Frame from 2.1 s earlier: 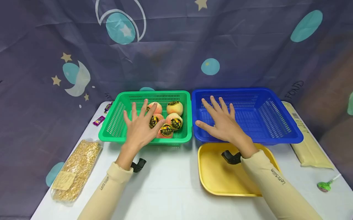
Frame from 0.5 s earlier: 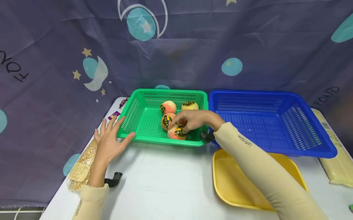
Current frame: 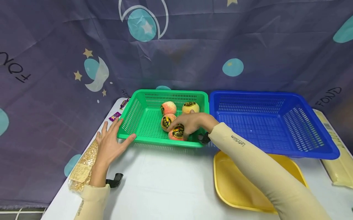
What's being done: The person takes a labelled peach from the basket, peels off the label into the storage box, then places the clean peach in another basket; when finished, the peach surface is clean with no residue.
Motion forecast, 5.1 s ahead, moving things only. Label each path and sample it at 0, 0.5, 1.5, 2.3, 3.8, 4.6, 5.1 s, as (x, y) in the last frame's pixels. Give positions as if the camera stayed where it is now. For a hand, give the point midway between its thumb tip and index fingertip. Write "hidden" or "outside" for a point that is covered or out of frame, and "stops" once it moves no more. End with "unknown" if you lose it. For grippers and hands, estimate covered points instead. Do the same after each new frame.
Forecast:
pink and yellow peach: (178, 133) (176, 134) (176, 134) (176, 122) (191, 170) (192, 170) (195, 170)
round black and yellow label: (178, 131) (174, 132) (175, 132) (176, 118) (192, 166) (193, 168) (198, 169)
left hand: (133, 126) (132, 127) (132, 127) (133, 125) (138, 125) (193, 171) (199, 170)
right hand: (180, 135) (178, 135) (179, 137) (178, 124) (196, 172) (200, 170) (199, 168)

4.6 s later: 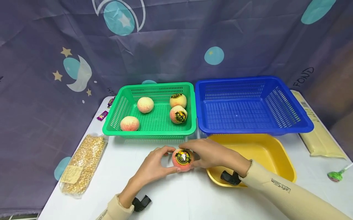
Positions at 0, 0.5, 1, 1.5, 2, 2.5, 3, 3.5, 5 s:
pink and yellow peach: (183, 159) (185, 159) (185, 161) (185, 159) (184, 158) (183, 158) (183, 158) (183, 159) (207, 111)
round black and yellow label: (183, 157) (188, 158) (187, 161) (189, 157) (220, 158) (221, 157) (217, 155) stops
left hand: (183, 160) (189, 159) (189, 162) (189, 161) (187, 158) (187, 158) (187, 158) (187, 160) (211, 111)
right hand: (189, 158) (188, 157) (189, 157) (193, 154) (223, 154) (227, 157) (227, 154) (236, 149) (294, 114)

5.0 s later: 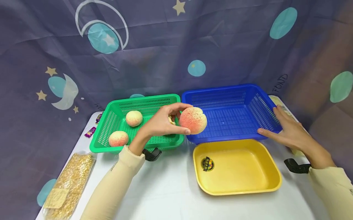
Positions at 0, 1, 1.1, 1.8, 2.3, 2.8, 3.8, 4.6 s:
pink and yellow peach: (193, 120) (228, 96) (229, 99) (226, 110) (221, 108) stops
left hand: (197, 121) (233, 95) (234, 99) (232, 108) (230, 104) (211, 102) (108, 136) (110, 135)
right hand: (274, 118) (274, 119) (274, 119) (273, 119) (273, 119) (273, 118) (234, 105) (159, 110)

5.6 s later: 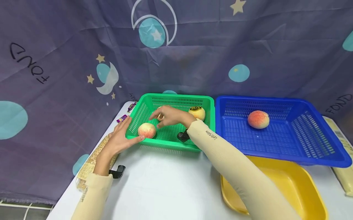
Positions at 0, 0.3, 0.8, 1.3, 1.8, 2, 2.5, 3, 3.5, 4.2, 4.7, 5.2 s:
pink and yellow peach: (147, 131) (147, 131) (147, 131) (150, 130) (156, 128) (159, 128) (165, 129) (169, 126) (186, 169) (195, 176) (199, 175) (195, 171)
round black and yellow label: hidden hidden hidden hidden hidden hidden (159, 127) (163, 122) (180, 166) (189, 173) (196, 173) (197, 170)
right hand: (157, 124) (148, 127) (149, 129) (151, 130) (158, 126) (163, 128) (167, 128) (174, 128) (191, 171) (201, 179) (204, 176) (202, 168)

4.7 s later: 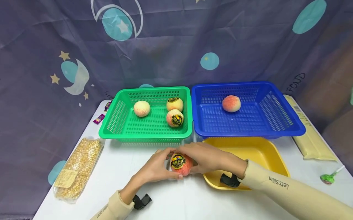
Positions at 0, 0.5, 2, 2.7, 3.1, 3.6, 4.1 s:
round black and yellow label: (178, 161) (177, 159) (202, 155) (233, 159) (232, 156) stops
right hand: (186, 163) (183, 156) (208, 153) (235, 156) (235, 155) (246, 155) (283, 125)

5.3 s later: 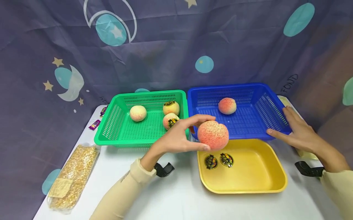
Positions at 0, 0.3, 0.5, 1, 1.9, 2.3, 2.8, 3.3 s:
pink and yellow peach: (213, 136) (236, 120) (247, 107) (251, 98) (245, 111) (251, 120) stops
left hand: (217, 134) (243, 116) (252, 105) (258, 97) (250, 115) (249, 115) (251, 115) (250, 106)

